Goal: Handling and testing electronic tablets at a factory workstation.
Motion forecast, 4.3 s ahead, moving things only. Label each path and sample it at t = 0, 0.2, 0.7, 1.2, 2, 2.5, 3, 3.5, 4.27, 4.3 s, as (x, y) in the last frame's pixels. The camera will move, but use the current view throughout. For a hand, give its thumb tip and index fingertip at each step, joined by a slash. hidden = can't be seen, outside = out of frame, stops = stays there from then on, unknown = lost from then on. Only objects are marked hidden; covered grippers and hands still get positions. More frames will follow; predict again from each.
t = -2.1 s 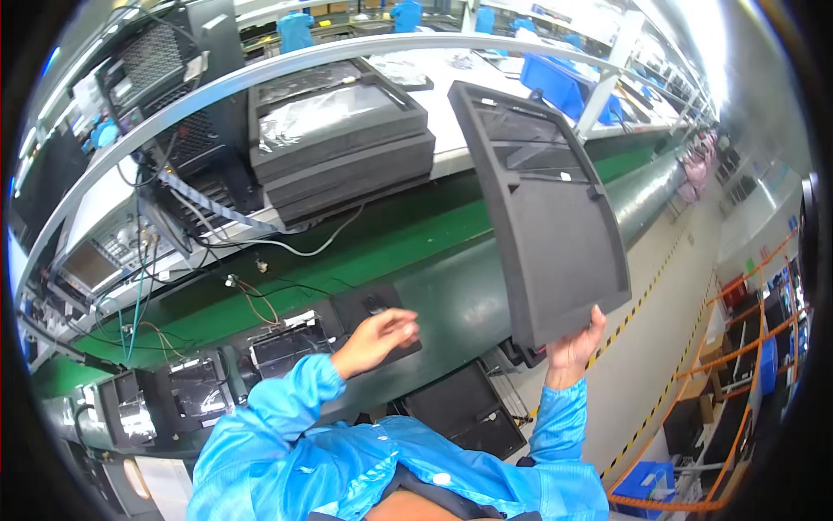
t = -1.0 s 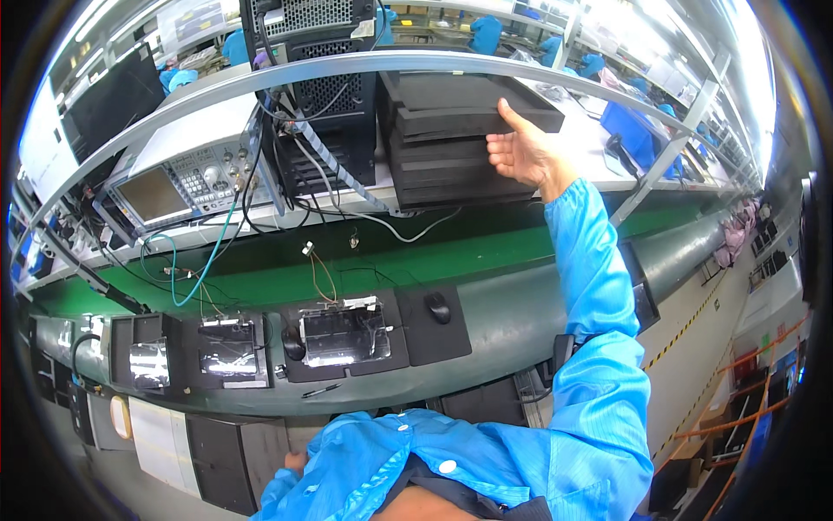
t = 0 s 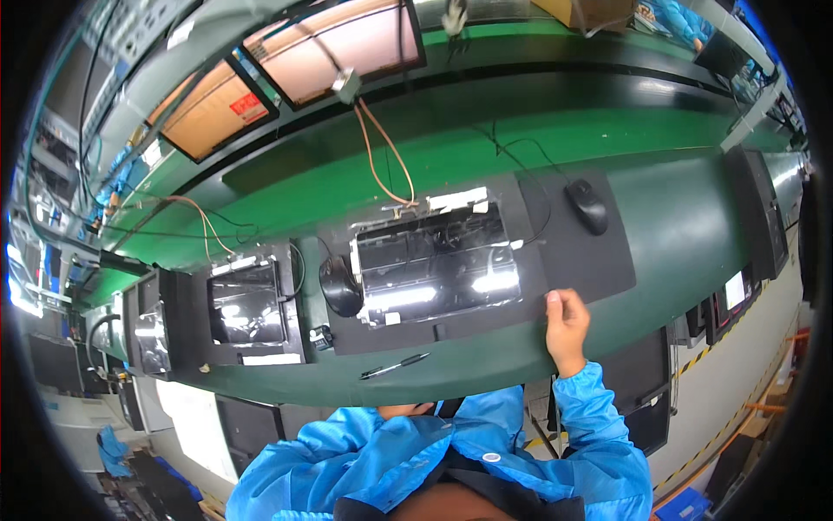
black tablet in protective film: (247, 305) (247, 305) (247, 305) (247, 305) (247, 305) (247, 307) (238, 321) (239, 443) (253, 422) (254, 422)
black USB cable: (301, 271) (301, 271) (301, 271) (301, 271) (301, 271) (290, 260) (291, 253) (292, 246) hidden hidden
left hand: (429, 415)/(442, 400) (454, 400)/(456, 389) (451, 400)/(452, 385) (439, 376)/(435, 363) (339, 444)/(342, 428) (281, 340)/(249, 311) (235, 344)/(227, 332) (227, 460)/(229, 450) (246, 443)/(243, 433) (246, 441)/(243, 432)
right hand: (551, 298)/(549, 305) (563, 290)/(562, 290) (586, 270)/(579, 269) (596, 292)/(590, 292) (372, 320)/(364, 310) (290, 295)/(291, 283) (281, 290)/(276, 264) (335, 290)/(334, 262) (340, 281)/(335, 252) (339, 280)/(335, 249)

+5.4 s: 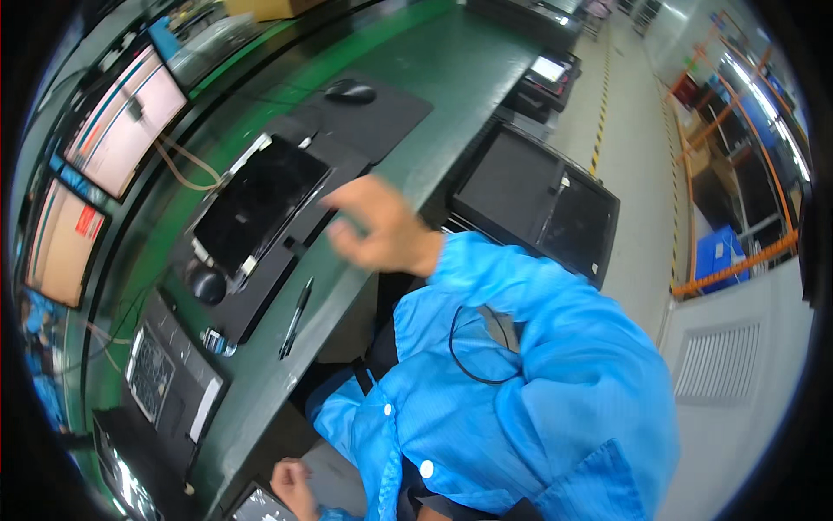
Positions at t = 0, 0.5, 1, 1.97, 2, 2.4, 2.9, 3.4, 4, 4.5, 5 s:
black tablet in protective film: (577, 228) (576, 220) (618, 230) (211, 457) (214, 458) (190, 442) (181, 424) (180, 426) (179, 428) (150, 393) (159, 384)
black USB cable: hidden hidden hidden hidden hidden (167, 277) (187, 288) (170, 326) (173, 327) (166, 297) (166, 297)
left hand: (296, 469)/(303, 472) (361, 382)/(358, 384) (368, 372)/(368, 373) (239, 476)/(222, 462) (241, 477)/(225, 464) (220, 464)/(202, 452) (203, 436)/(196, 424) (199, 443)/(189, 427) (198, 442)/(188, 425) (153, 395)/(154, 375) (164, 418)/(153, 426)
right hand: (339, 229)/(334, 205) (545, 209)/(578, 195) (627, 209)/(629, 220) (176, 300)/(167, 295) (177, 292)/(168, 287) (186, 287)/(180, 284) (193, 289)/(183, 290) (192, 381)/(185, 373) (194, 384)/(187, 378) (196, 384)/(166, 344) (202, 380)/(172, 346)

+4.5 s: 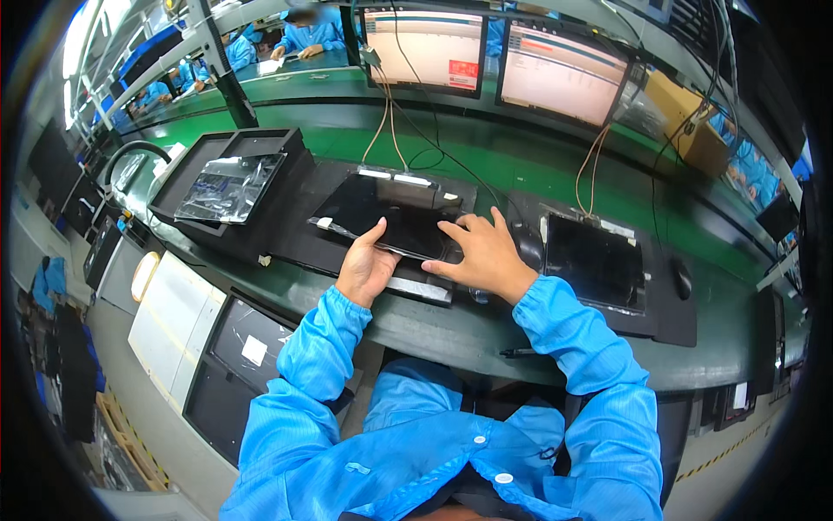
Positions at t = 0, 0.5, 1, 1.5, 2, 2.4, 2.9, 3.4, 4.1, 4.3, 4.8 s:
left hand: (382, 217)/(400, 213) (345, 226)/(321, 209) (324, 229)/(314, 214) (439, 318)/(433, 280) (440, 319)/(434, 282) (445, 315)/(437, 280) (435, 317)/(433, 281) (415, 294)/(419, 268) (419, 309)/(422, 280) (424, 313)/(427, 281) (481, 352)/(493, 334)
right hand: (429, 271)/(446, 223) (427, 271)/(440, 227) (499, 296)/(508, 263) (624, 289)/(629, 278) (632, 290)/(633, 280) (639, 289)/(640, 280) (590, 381)/(593, 381) (508, 445)/(508, 448) (507, 429)/(503, 431) (517, 422)/(507, 423) (644, 367)/(645, 363)

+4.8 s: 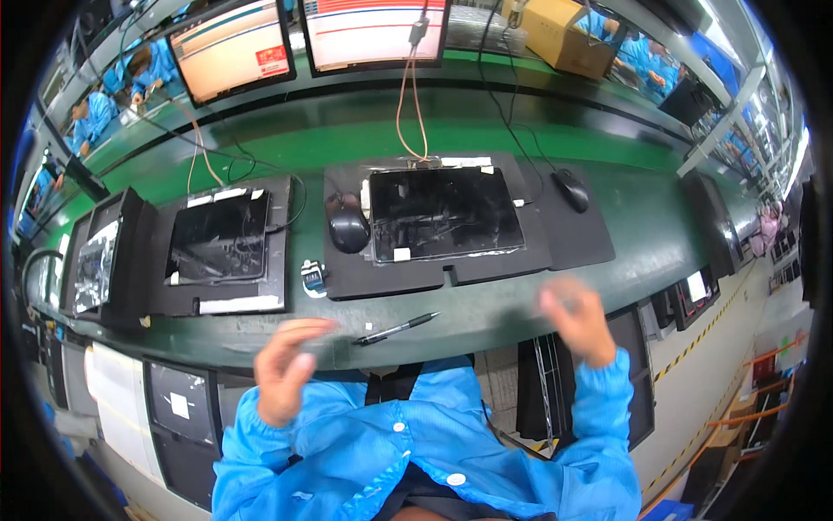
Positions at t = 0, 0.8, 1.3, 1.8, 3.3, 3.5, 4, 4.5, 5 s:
black tablet in protective film: (445, 212) (463, 225) (154, 221) (139, 247) (137, 256) stops
black cable with white plug: (531, 199) (567, 222) (544, 245) stops
left hand: (308, 358)/(321, 333) (489, 242)/(498, 232) (135, 248)/(138, 229) (127, 249)/(119, 233) (180, 280)/(173, 266) (252, 320)/(249, 308) (288, 330)/(286, 318) stops
right hand: (546, 307)/(546, 301) (565, 241)/(570, 230) (498, 291)/(499, 263) (482, 306)/(482, 288) (560, 208)/(575, 186) (561, 211)/(573, 189) (563, 200)/(572, 176) (561, 195)/(569, 176) (562, 188)/(581, 163)

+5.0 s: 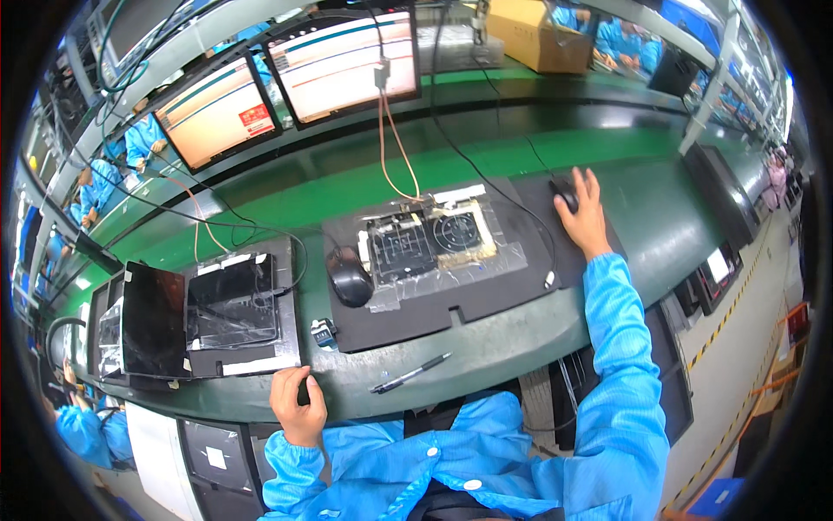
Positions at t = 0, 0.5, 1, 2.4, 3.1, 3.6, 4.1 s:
black foam tray: (670, 378) (670, 378) (623, 408) (276, 449) (292, 493) (321, 447) (301, 447)
left hand: (309, 383)/(307, 374) (289, 375)/(288, 364) (317, 377)/(311, 368) (282, 472)/(258, 442) outside (325, 479)/(312, 478) (314, 471)/(317, 474)
right hand: (561, 200)/(576, 169) (675, 333)/(679, 337) (633, 390)/(637, 399) (508, 367)/(539, 311) (290, 489)/(284, 487) (434, 403)/(446, 393) (619, 380)/(630, 371)

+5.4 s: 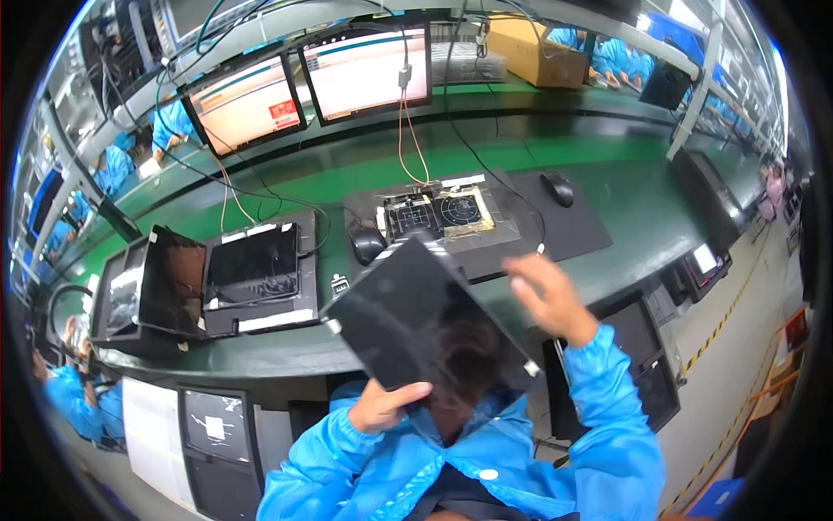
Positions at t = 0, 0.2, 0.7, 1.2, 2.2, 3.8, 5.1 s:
black tablet in protective film: (429, 332) (314, 341) (302, 323) (301, 332) (473, 226) (462, 222) hidden
black USB cable: (327, 229) (327, 229) (327, 229) (327, 229) (327, 229) hidden (298, 232)
black cable with white plug: (541, 240) (540, 226) (412, 317) (390, 330) hidden hidden hidden
left hand: (423, 393)/(427, 365) (310, 380)/(315, 350) (301, 354)/(309, 337) (302, 359)/(312, 344) (434, 320)/(430, 293) (427, 268)/(397, 236) (268, 293)/(253, 261)
right hand: (531, 292)/(523, 273) (548, 264)/(535, 241) (418, 329)/(415, 312) (393, 343)/(389, 326) (533, 208)/(518, 210) (473, 218)/(478, 193) (300, 245)/(298, 230)

